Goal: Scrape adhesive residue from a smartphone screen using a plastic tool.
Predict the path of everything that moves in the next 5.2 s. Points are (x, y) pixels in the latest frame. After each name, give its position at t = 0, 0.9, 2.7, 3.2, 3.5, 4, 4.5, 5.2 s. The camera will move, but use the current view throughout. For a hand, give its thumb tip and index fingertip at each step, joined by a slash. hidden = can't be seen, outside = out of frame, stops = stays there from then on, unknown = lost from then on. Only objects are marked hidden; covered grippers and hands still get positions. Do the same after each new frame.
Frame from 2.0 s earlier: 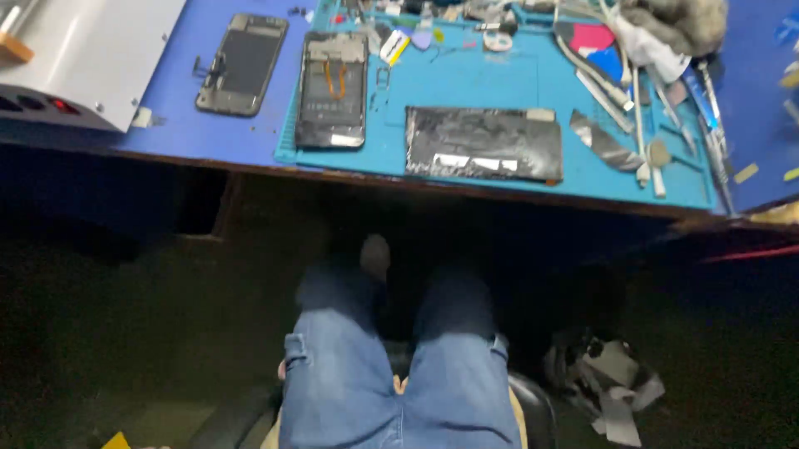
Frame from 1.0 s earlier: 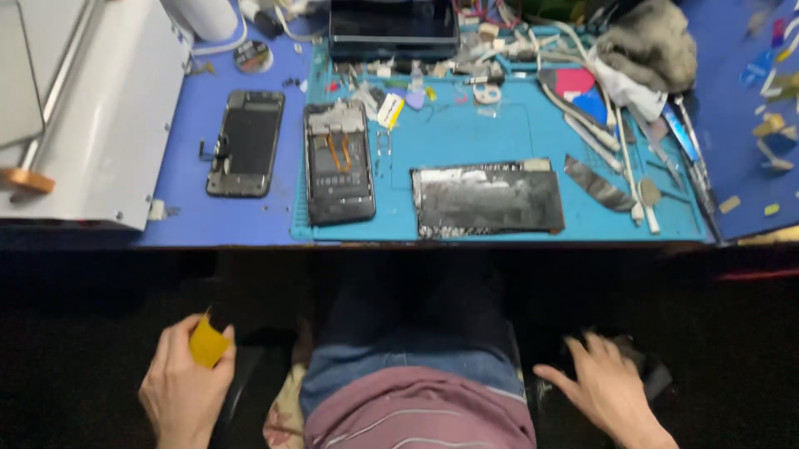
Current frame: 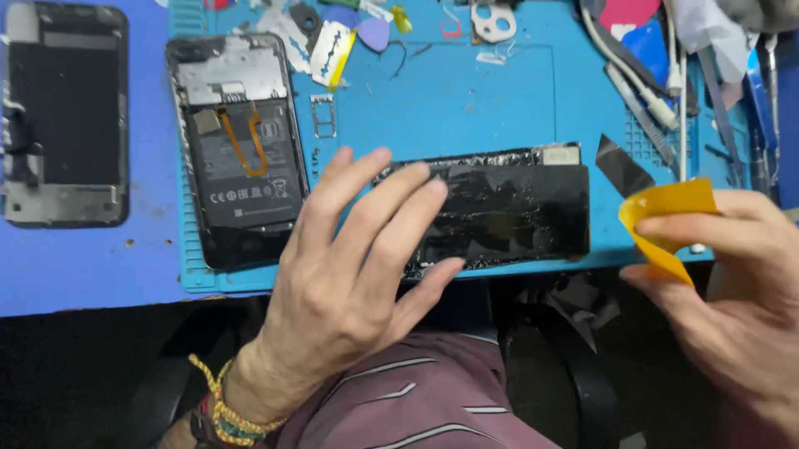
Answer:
yellow plastic scraper card: (662, 222) (548, 204) (561, 200) (542, 199) (554, 191) (544, 196) (579, 206) (566, 198)
left hand: (466, 258)/(436, 189) (470, 218)/(422, 150) (480, 246)/(421, 151) (479, 241)/(417, 148) (478, 245)/(411, 144) (490, 253)/(418, 149) (489, 243)/(422, 149) (497, 238)/(422, 151)
right hand: (631, 268)/(657, 224) (559, 246)/(541, 203) (531, 220)/(542, 206) (517, 218)/(514, 193) (542, 228)/(533, 182) (522, 222)/(527, 203) (582, 243)/(556, 192) (574, 215)/(560, 197)

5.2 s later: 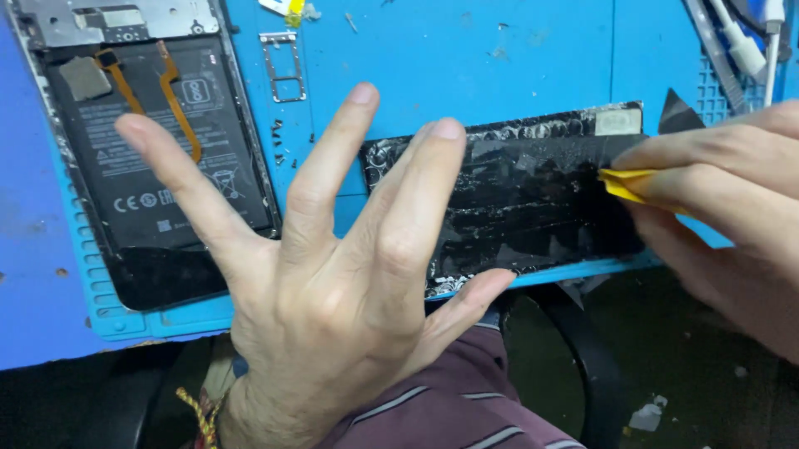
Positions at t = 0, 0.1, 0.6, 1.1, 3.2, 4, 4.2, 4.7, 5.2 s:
yellow plastic scraper card: (628, 185) (600, 179) (583, 180) (595, 171) (636, 179) (643, 181) (607, 181) (558, 185) (560, 179)
left hand: (542, 249)/(447, 131) (542, 245)/(455, 125) (544, 236)/(452, 130) (544, 243)/(453, 126) (566, 255)/(454, 129) (553, 260)/(451, 144) (548, 264)/(444, 142) (547, 259)/(438, 153) (548, 255)/(441, 151)
right hand: (638, 207)/(622, 184) (617, 193)/(603, 179) (613, 186)/(607, 170) (596, 184)/(598, 169) (638, 194)/(629, 164) (641, 213)/(633, 176) (648, 206)/(631, 169) (651, 204)/(640, 174) (623, 211)/(623, 191)

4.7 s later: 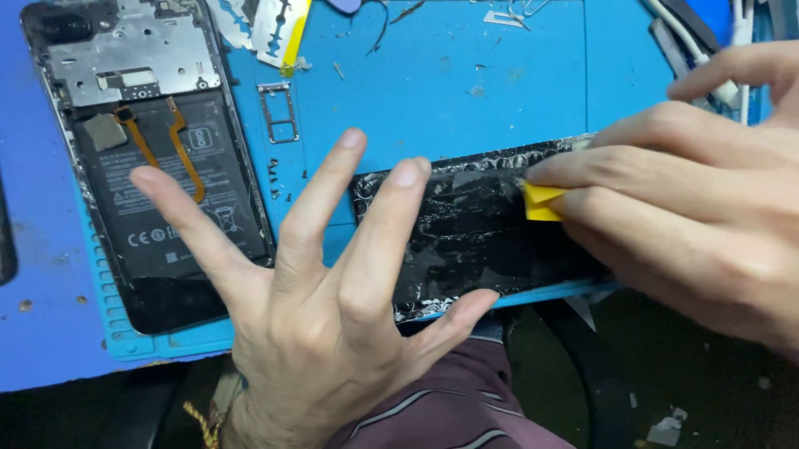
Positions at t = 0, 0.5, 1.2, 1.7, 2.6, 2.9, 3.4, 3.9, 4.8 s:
yellow plastic scraper card: (543, 202) (542, 198) (567, 201) (547, 194) (595, 210) (595, 213) (599, 204) (590, 201) (575, 195)
left hand: (521, 277)/(414, 184) (525, 273)/(415, 183) (526, 273)/(413, 177) (526, 278)/(414, 185) (534, 277)/(423, 185) (530, 272)/(421, 184) (538, 270)/(419, 188) (530, 274)/(414, 186) (522, 280)/(418, 182)
right hand: (632, 220)/(620, 191) (601, 229)/(600, 209) (606, 220)/(601, 202) (597, 225)/(601, 205) (603, 230)/(608, 210) (586, 222)/(584, 200) (591, 213)/(589, 192) (608, 213)/(607, 191) (614, 231)/(610, 208)

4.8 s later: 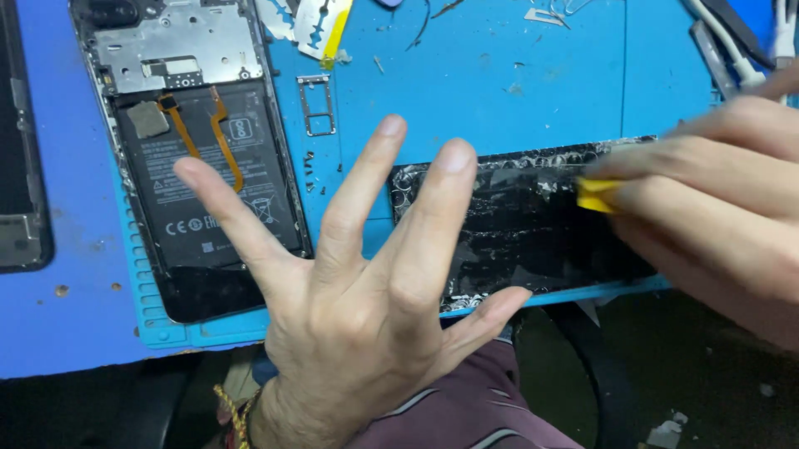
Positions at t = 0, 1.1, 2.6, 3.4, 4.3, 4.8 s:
yellow plastic scraper card: (597, 195) (535, 185) (641, 207) (619, 196) (581, 190) (575, 192)
right hand: (635, 231)/(632, 208) (608, 200)/(607, 181) (641, 208)/(647, 203) (618, 199)/(626, 194) (629, 213)/(617, 183) (637, 222)/(624, 190)

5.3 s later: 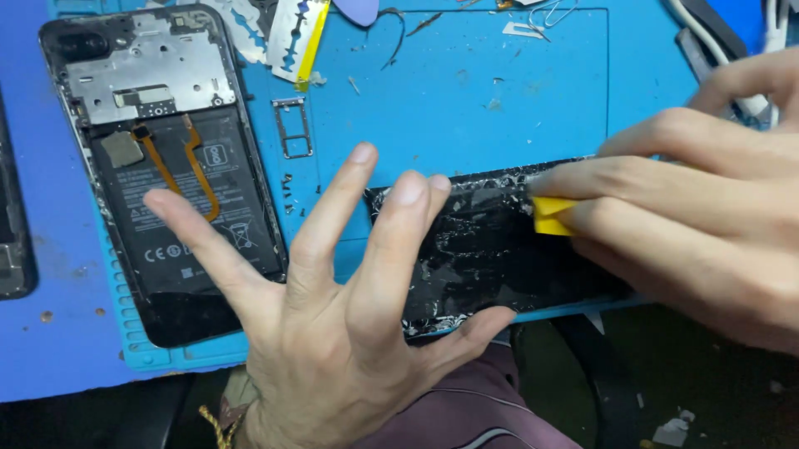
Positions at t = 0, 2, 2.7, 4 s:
yellow plastic scraper card: (553, 216) (490, 216) (543, 228) (516, 228)
left hand: (522, 299)/(432, 197) (541, 308)/(415, 207) (538, 304)/(425, 206) (506, 299)/(357, 230)
right hand: (610, 242)/(595, 203) (501, 220)/(523, 211) (533, 248)/(535, 223) (537, 236)/(555, 234)

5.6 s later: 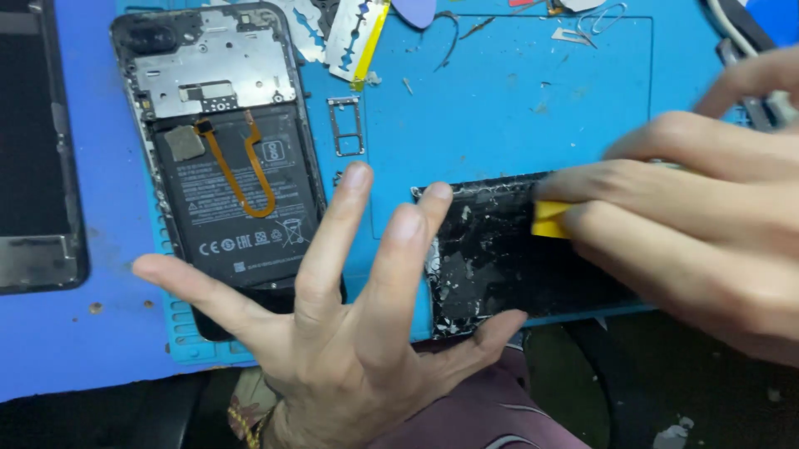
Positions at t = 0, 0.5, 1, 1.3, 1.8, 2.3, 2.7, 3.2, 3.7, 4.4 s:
yellow plastic scraper card: hidden hidden (641, 244) (677, 249) (660, 246) (653, 253) (724, 240) (665, 265) (656, 269) (714, 248)
left hand: (528, 308)/(423, 199) (535, 306)/(449, 199) (543, 307)/(418, 224) (571, 349)/(413, 221) (533, 340)/(454, 223) (568, 363)/(417, 247) (579, 354)/(414, 238) (592, 384)/(422, 264) (574, 363)/(413, 241) (558, 326)/(405, 217)

